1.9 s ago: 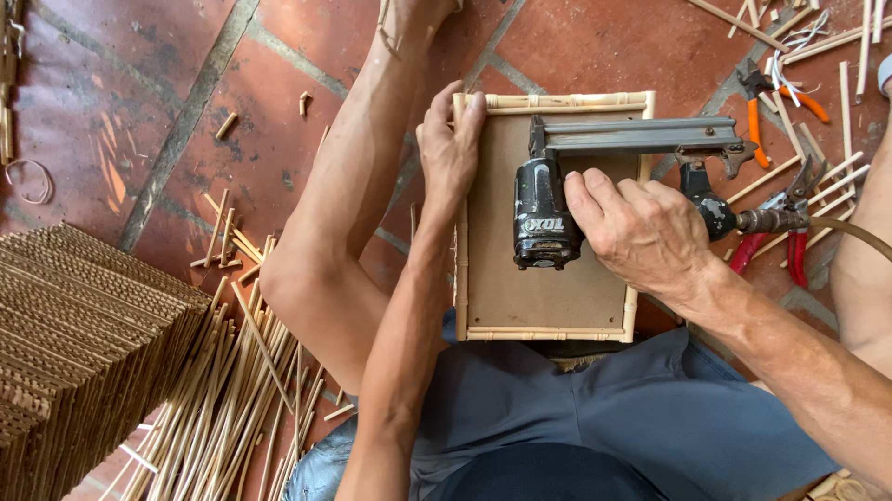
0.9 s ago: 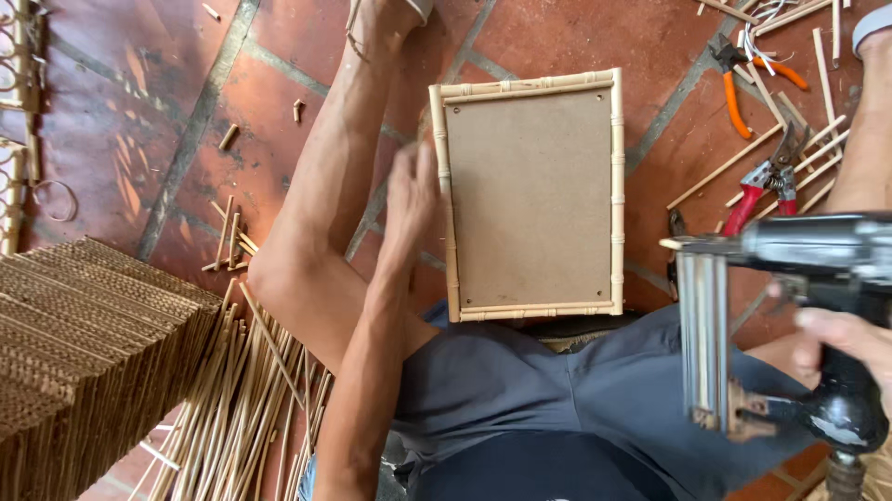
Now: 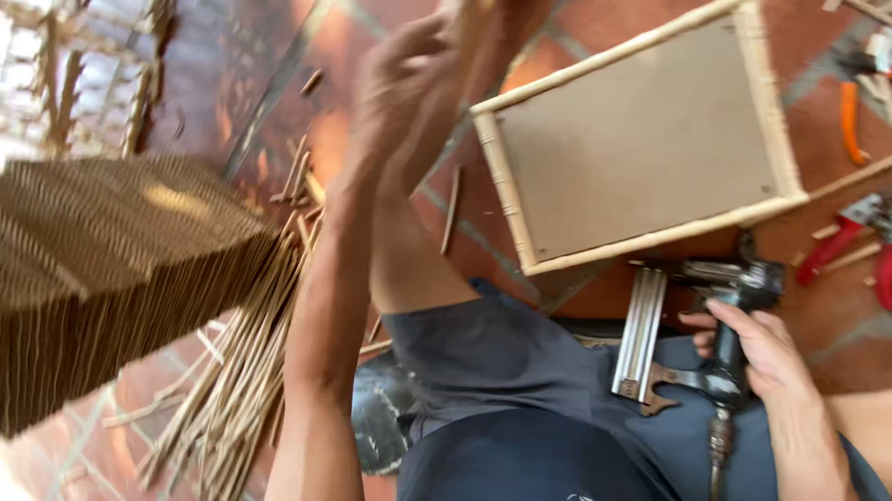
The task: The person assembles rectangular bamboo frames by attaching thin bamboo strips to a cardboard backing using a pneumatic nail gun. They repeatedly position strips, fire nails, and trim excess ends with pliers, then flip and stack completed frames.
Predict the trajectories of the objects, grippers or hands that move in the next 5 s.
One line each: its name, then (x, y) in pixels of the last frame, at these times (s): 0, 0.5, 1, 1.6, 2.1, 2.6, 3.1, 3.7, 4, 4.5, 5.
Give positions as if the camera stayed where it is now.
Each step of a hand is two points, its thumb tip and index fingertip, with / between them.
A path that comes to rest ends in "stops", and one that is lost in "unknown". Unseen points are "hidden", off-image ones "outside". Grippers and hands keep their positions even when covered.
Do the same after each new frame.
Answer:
black pneumatic nail gun: (704, 327) (731, 298) (726, 290) (717, 306) (713, 302) (706, 343) stops
thin bamboo strip: hidden hidden hidden hidden hidden (500, 287) (585, 267) (620, 241) (639, 242) stops
thin bamboo strip: hidden hidden hidden hidden hidden (500, 318) (630, 288) (663, 254) (659, 248) (649, 245) (688, 260)
left hand: (440, 61)/(438, 26) (313, 284)/(312, 286) (361, 286)/(353, 284) (331, 175)/(329, 194) (320, 193)/(324, 206) (522, 278)/(533, 282) (508, 319)/(522, 293) (530, 280)/(541, 266) (539, 281)/(536, 272) (544, 277)/(539, 267) (536, 285)/(535, 278)
right hand: (716, 300)/(704, 306) (773, 287)/(786, 300) (768, 278)/(771, 285) (762, 297)/(782, 301) (751, 294)/(766, 300) (561, 244)/(554, 228) (735, 213)/(755, 199) (805, 190)/(810, 177) (789, 175)/(793, 160) (814, 174)/(820, 168) outside

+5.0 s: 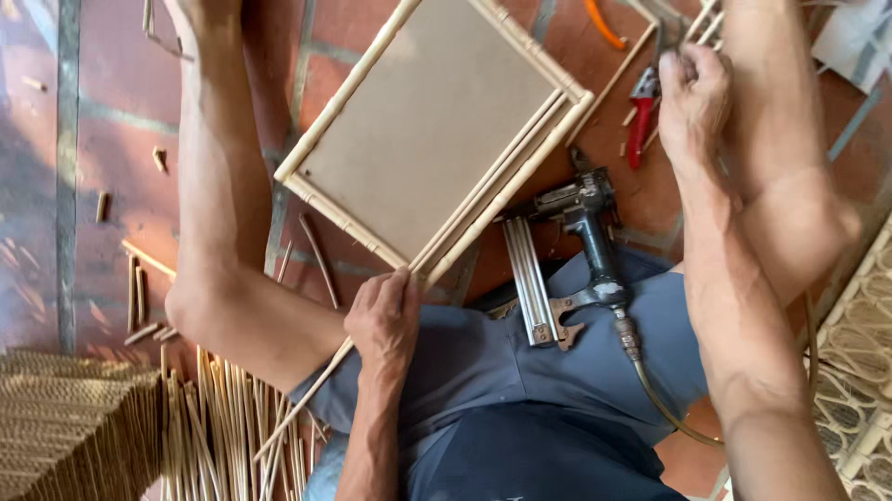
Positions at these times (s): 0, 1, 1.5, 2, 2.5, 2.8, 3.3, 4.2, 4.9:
rectangular bamboo basket with board base: (433, 132) (433, 132) (433, 132) (433, 132) (433, 132) (432, 120) (403, 119) (413, 129) (412, 131)
red-handled pruning shears: (647, 100) (484, 236) (534, 226) (652, 138) (628, 142) stops
thin bamboo strip: (481, 188) (532, 104) (513, 96) (513, 96) (524, 92) (670, 2) (489, 11) (403, 47) (392, 55)
thin bamboo strip: (488, 193) (514, 123) (566, 89) stops
left hand: (412, 276)/(406, 271) (434, 196)/(425, 194) (303, 250)/(303, 236) (243, 333)/(237, 332) (140, 291)/(139, 281) (401, 56)/(374, 43) (415, 66)/(408, 44) (385, 65)/(394, 32) (380, 60)/(392, 34)
right hand: (663, 59)/(673, 51) (490, 270)/(475, 224) (520, 239)/(529, 228) (636, 153)/(674, 113) (535, 96)/(534, 69) (665, 93)/(659, 89) (546, 14)/(551, 10) outside outside

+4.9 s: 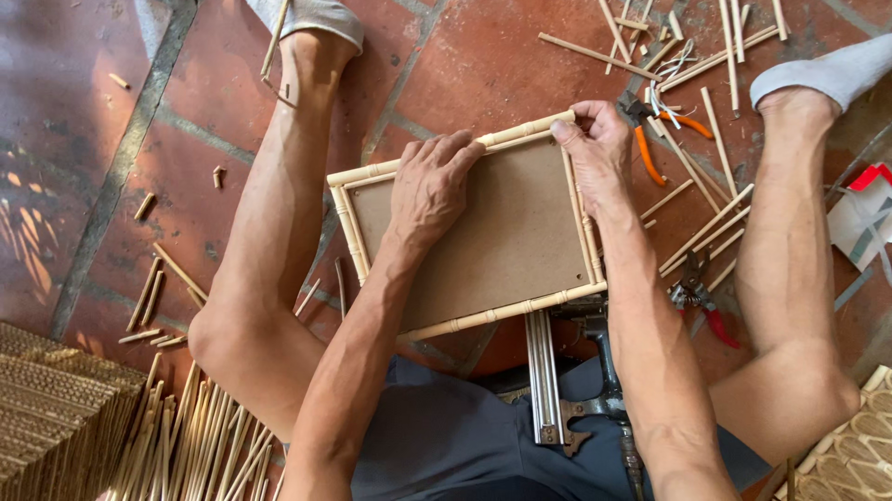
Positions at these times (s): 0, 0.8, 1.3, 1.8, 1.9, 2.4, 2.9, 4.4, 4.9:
red-handled pruning shears: (694, 295) (692, 304) (700, 271) (599, 214) (597, 205) (615, 205) (684, 270) (663, 316) (663, 316)
right hand: (552, 125)/(571, 108) (664, 317)/(723, 273) (679, 282)/(685, 274) (583, 227)/(589, 232) (578, 215)/(585, 221) (596, 211)/(594, 202) (667, 284)/(694, 267) (535, 131)/(541, 116) (654, 214)/(659, 225)

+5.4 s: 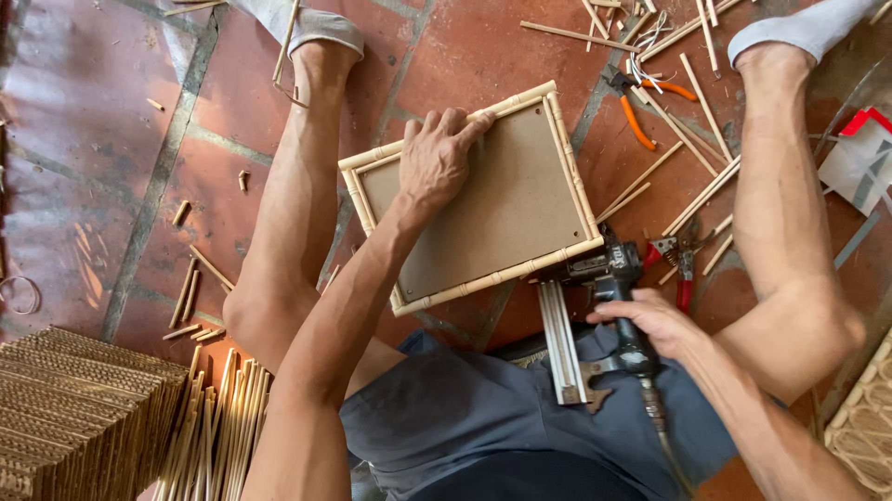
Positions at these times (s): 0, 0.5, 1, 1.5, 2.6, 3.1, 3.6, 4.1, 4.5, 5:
black pneumatic nail gun: (599, 320) (835, 202) (581, 134) (594, 131) (480, 162) (457, 167) (405, 186) (454, 232) (678, 362) (642, 320)
left hand: (461, 140)/(489, 115) (469, 139)/(492, 113) (471, 140)/(492, 112) (467, 138)/(491, 112) (399, 119)/(375, 83) (355, 139)/(339, 122) (375, 149)/(369, 137) (358, 149)/(367, 139) (438, 142)/(418, 130) (421, 265)/(415, 257)
right hand: (603, 307)/(598, 308) (796, 249)/(835, 203) (599, 159)/(581, 142) (597, 162)/(583, 136) (508, 182)/(492, 164) (504, 191)/(479, 167) (457, 199)/(434, 176) (492, 243)/(463, 214) (678, 364)/(675, 346) (641, 291)/(642, 302)

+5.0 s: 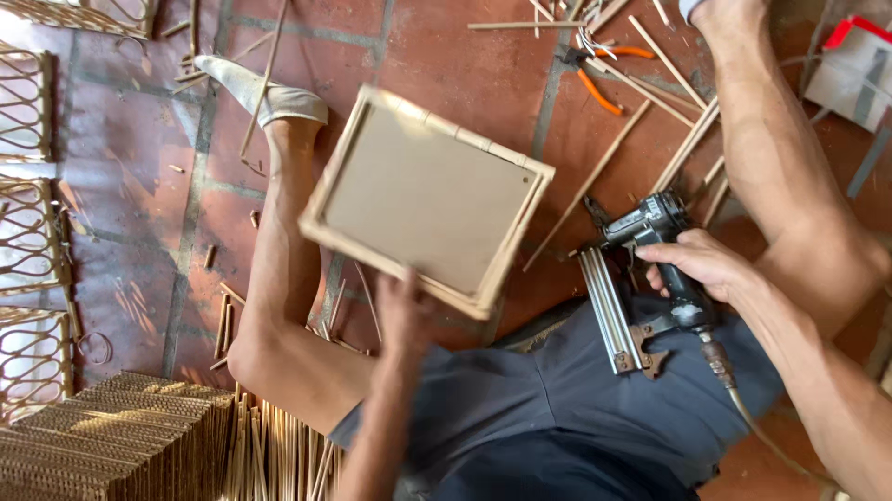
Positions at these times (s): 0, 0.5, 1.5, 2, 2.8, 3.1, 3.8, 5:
rectangular bamboo basket with board base: (426, 199) (461, 233) (461, 233) (453, 216) (464, 226) (458, 226) (453, 224) (451, 224)
black pneumatic nail gun: (644, 281) (632, 256) (632, 256) (632, 256) (632, 256) (632, 256) (632, 256) (585, 159)
thin bamboo strip: (564, 218) (564, 218) (387, 165) (360, 159) (414, 156) (406, 152) (405, 151) (391, 149)
left hand: (414, 262)/(410, 256) (374, 264)/(366, 250) (389, 214)/(344, 193) (417, 186)/(417, 159) (432, 178)/(436, 167) (465, 164)/(464, 159) (463, 171)/(476, 155) (465, 165)/(481, 144)
right hand: (646, 254)/(651, 267) (620, 195)/(654, 213) (431, 177)/(436, 176) (423, 170)/(421, 167) (519, 125)/(524, 119) (518, 115)/(524, 109) (649, 171)/(648, 181) (582, 189)/(550, 163)

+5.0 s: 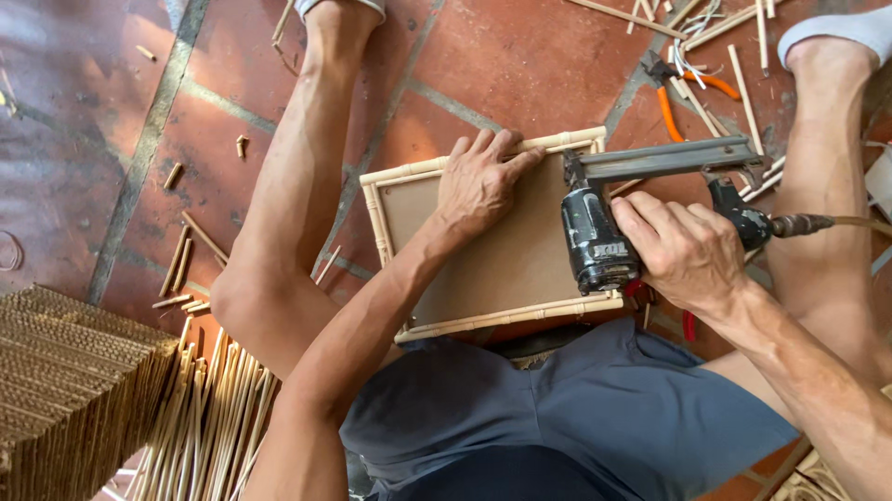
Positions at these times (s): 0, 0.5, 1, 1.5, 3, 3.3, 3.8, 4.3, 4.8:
rectangular bamboo basket with board base: (491, 237) (495, 234) (497, 235) (497, 233) (521, 221) (518, 220) (489, 224) (487, 135) (497, 165)
black pneumatic nail gun: (652, 206) (652, 208) (619, 215) (576, 219) (471, 224) (646, 295) (671, 343) (594, 303) (601, 316)
thin bamboo strip: (485, 163) (486, 161) (489, 163) (487, 161) (500, 151) (503, 151) (484, 152) hidden hidden
left hand: (517, 169)/(541, 151) (517, 167)/(542, 150) (519, 157)/(521, 128) (458, 132)/(434, 82) (395, 165)/(399, 156) (392, 163)/(396, 157) (386, 211)/(404, 217) (514, 270)/(527, 250) (414, 269)/(415, 259)
right hand: (639, 237)/(619, 201) (640, 231)/(628, 196) (608, 233)/(589, 200) (562, 230)/(543, 203) (462, 244)/(439, 215) (677, 352)/(663, 299) (689, 327)/(679, 322) (601, 279)/(596, 287) (630, 270)/(643, 258)

